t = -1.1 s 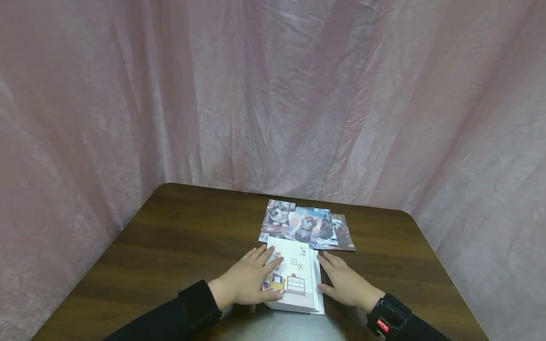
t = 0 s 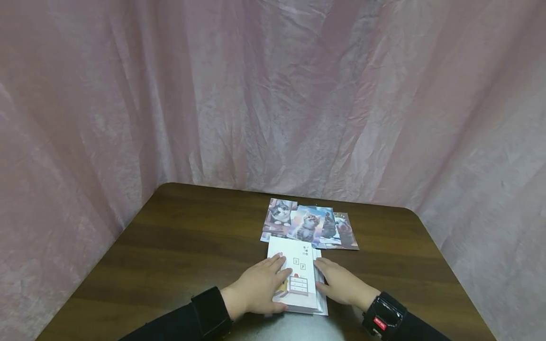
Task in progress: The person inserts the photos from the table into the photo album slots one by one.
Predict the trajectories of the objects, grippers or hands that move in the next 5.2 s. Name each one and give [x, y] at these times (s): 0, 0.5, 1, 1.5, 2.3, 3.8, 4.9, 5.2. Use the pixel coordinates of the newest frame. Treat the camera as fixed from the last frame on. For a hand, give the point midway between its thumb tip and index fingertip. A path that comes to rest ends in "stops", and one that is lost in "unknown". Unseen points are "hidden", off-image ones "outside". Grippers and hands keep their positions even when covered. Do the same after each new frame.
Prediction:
white photo album: [293, 277] [293, 275] [293, 275] [293, 275] [292, 273] [275, 271] [268, 272] [267, 272]
left hand: [287, 287] [285, 284] [293, 286] [299, 285] [283, 269] [228, 242] [217, 263] [218, 269]

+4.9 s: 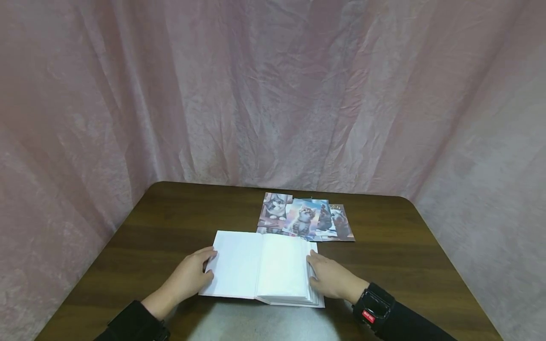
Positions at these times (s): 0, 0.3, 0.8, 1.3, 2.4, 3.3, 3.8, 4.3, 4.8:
left hand: [211, 261] [213, 267] [216, 271] [226, 275] [235, 279] [239, 281] [244, 281] [250, 282] [251, 282]
right hand: [305, 267] [305, 267] [305, 267] [305, 267] [306, 262] [307, 215] [309, 206] stops

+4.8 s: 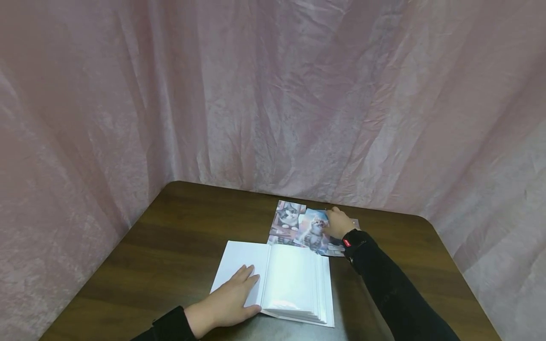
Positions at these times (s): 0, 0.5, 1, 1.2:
right hand: [320, 221] [325, 216] [331, 211] unknown

